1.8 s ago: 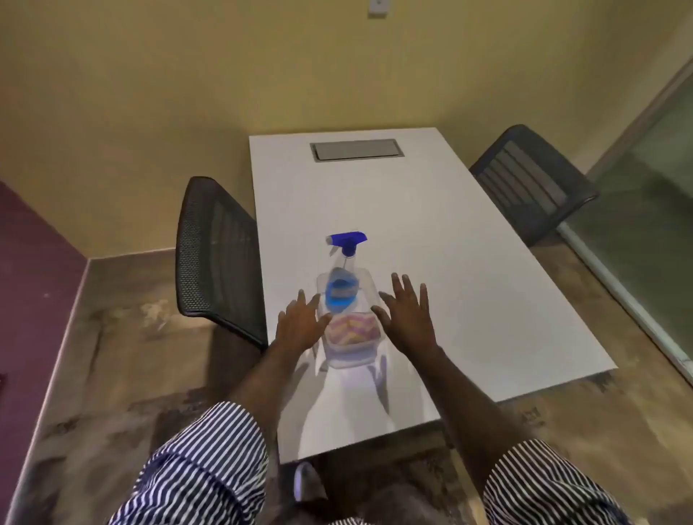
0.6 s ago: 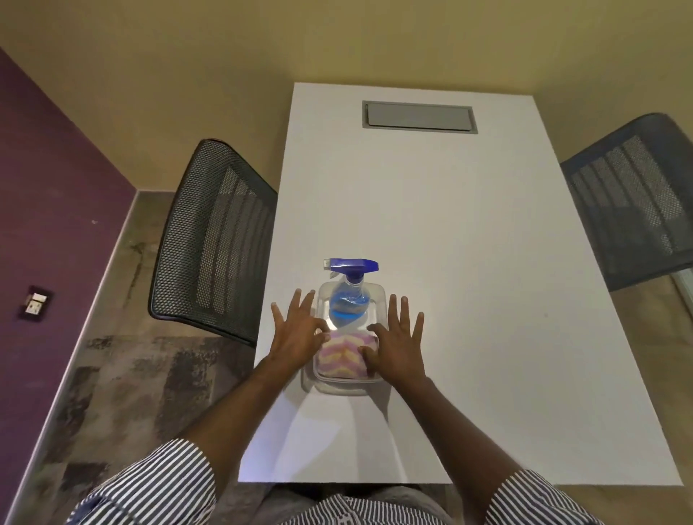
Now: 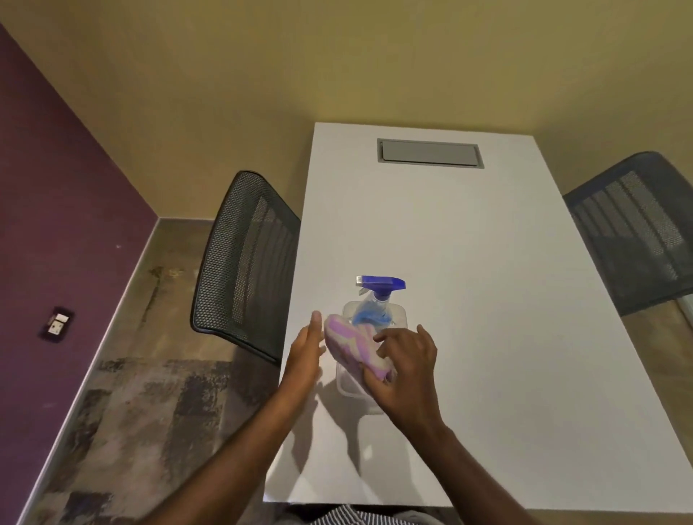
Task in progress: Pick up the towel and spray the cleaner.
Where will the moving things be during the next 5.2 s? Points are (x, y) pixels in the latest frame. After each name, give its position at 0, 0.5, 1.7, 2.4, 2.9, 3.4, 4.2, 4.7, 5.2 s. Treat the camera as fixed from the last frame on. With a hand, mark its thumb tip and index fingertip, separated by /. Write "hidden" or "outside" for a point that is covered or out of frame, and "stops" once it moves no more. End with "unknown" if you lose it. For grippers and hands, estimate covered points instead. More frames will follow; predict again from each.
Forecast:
pink and white striped towel: (356, 349) (288, 332) (263, 312) (238, 324) (225, 241) (221, 222) (231, 217) (260, 233) (288, 253)
spray bottle of blue cleaner: (375, 306) (375, 306) (378, 323) (379, 315) (361, 310) (371, 293) (387, 310) (380, 290) (376, 309)
left hand: (317, 312)/(332, 321) (280, 295)/(302, 257) (242, 246)/(273, 222) (220, 246)/(253, 219) (222, 145)/(262, 120) (212, 120)/(262, 94) (218, 114)/(267, 95) (252, 146)/(294, 131) (278, 187)/(310, 175)
right hand: (365, 359)/(379, 351) (263, 386)/(287, 358) (377, 294)/(375, 284) (359, 291)/(354, 288) (294, 241)/(292, 224) (308, 229)/(309, 225) (322, 270)/(329, 266) (320, 251)/(326, 252) (352, 289)/(346, 281)

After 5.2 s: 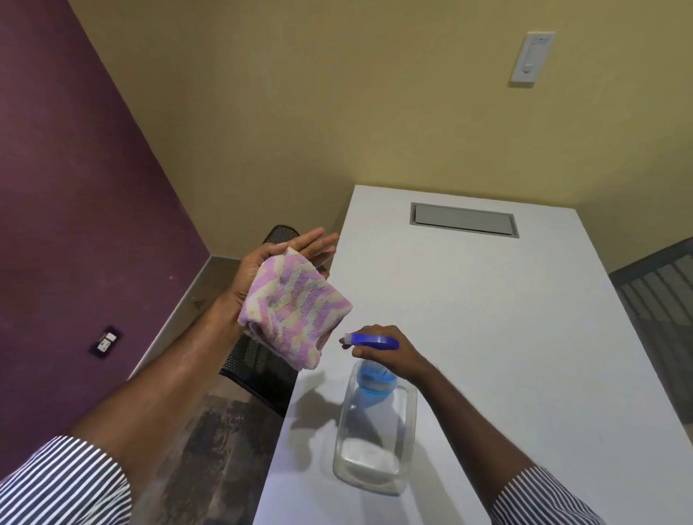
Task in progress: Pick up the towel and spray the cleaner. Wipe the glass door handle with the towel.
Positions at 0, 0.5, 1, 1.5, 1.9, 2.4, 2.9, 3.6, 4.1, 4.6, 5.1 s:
pink and white striped towel: (293, 308) (297, 312) (316, 294) (365, 244) (596, 408) hidden hidden hidden hidden hidden hidden
spray bottle of blue cleaner: (376, 373) (386, 370) (364, 389) (364, 389) (364, 389) (364, 389) hidden hidden hidden hidden hidden
left hand: (293, 248)/(325, 239) (296, 253)/(326, 242) (304, 232)/(333, 220) (360, 144)/(384, 138) (678, 199)/outside unknown
right hand: (354, 349)/(351, 340) (371, 356)/(368, 319) (384, 279)/(389, 259) (348, 236)/(401, 193) outside unknown

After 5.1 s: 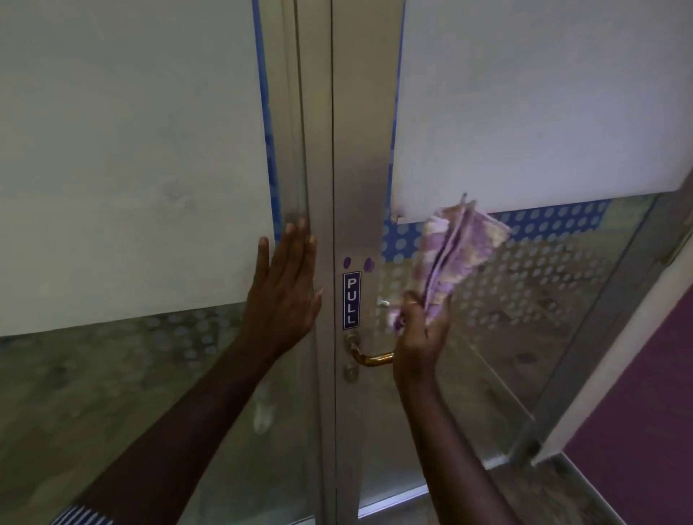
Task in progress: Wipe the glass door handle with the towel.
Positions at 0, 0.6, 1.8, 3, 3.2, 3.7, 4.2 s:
pink and white striped towel: (449, 254) (352, 290) (371, 285) (354, 287) (359, 197) (361, 214) (379, 291)
left hand: (323, 284)/(308, 232) (306, 271)/(300, 234) (310, 274)/(301, 235) (303, 273)/(301, 236) stops
right hand: (407, 296)/(412, 277) (327, 325)/(339, 293) (346, 316)/(358, 282) (332, 323)/(336, 286) (333, 242)/(353, 193) (323, 256)/(351, 213) (340, 308)/(363, 287)

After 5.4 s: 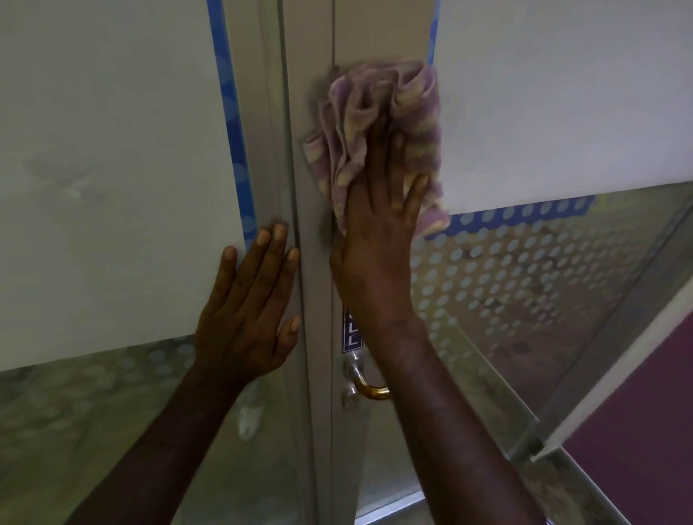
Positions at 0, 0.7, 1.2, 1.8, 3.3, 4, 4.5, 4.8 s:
pink and white striped towel: (377, 141) (377, 333) (460, 390) (353, 332) (454, 316) (377, 371) (392, 380) (388, 385)
left hand: (300, 306)/(291, 243) (294, 294)/(286, 240) (302, 331)/(292, 280) (293, 328)/(293, 283) (296, 328)/(294, 284) (295, 326)/(293, 282) (300, 327)/(292, 282) (305, 332)/(287, 284)
right hand: (350, 229)/(364, 140) (377, 381)/(379, 314) (505, 393)/(474, 354) (325, 379)/(324, 335) (429, 353)/(440, 309) (342, 387)/(370, 352) (384, 402)/(369, 376) (353, 380)/(379, 347)

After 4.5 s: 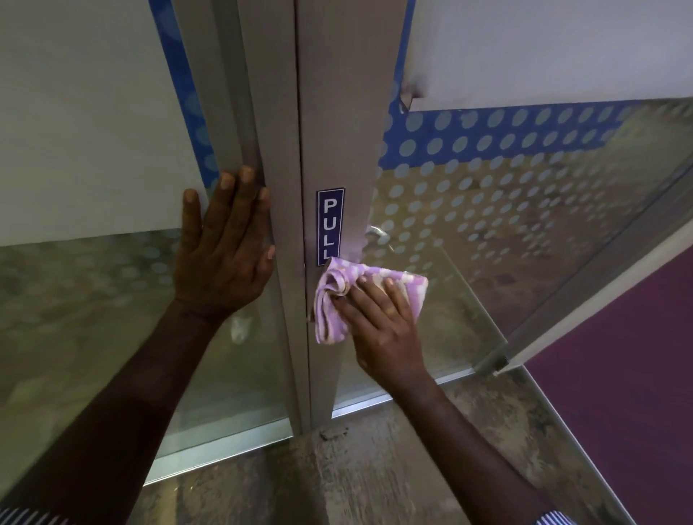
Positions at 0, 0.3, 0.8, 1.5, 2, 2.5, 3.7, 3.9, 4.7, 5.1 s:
pink and white striped towel: (366, 297) (361, 300) (380, 300) (398, 285) (400, 290) (399, 278) (392, 293) (389, 296) (446, 261) (369, 287)
left hand: (266, 234)/(253, 180) (272, 241)/(249, 183) stops
right hand: (356, 316)/(343, 291) (325, 293)/(355, 263) (344, 317)/(349, 288) (357, 291)/(421, 283) (398, 277)/(382, 271) (398, 263)/(402, 259) (370, 311)/(358, 301) (353, 306)/(357, 303) (474, 254)/(486, 238) (328, 315)/(356, 258)

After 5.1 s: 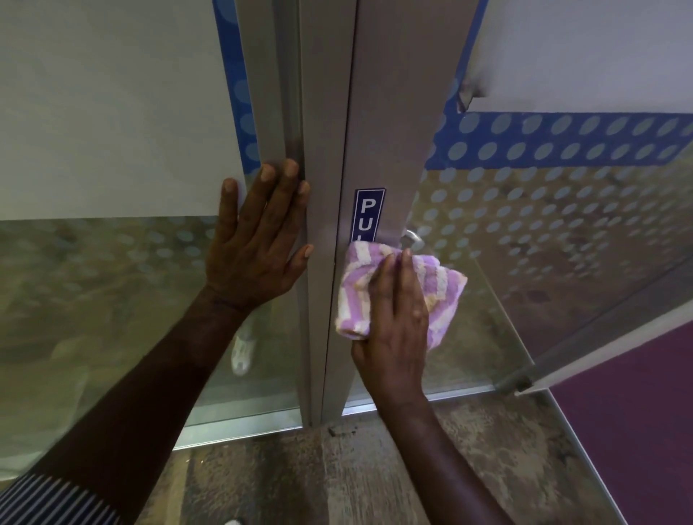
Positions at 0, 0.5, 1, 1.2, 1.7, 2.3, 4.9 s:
pink and white striped towel: (398, 292) (396, 314) (412, 307) (393, 305) (397, 304) (414, 297) hidden
right hand: (352, 317)/(388, 260) (358, 355)/(368, 303) (378, 315)/(381, 287) (337, 299)/(344, 285) (348, 305)/(345, 293) (364, 307)/(369, 298) unknown

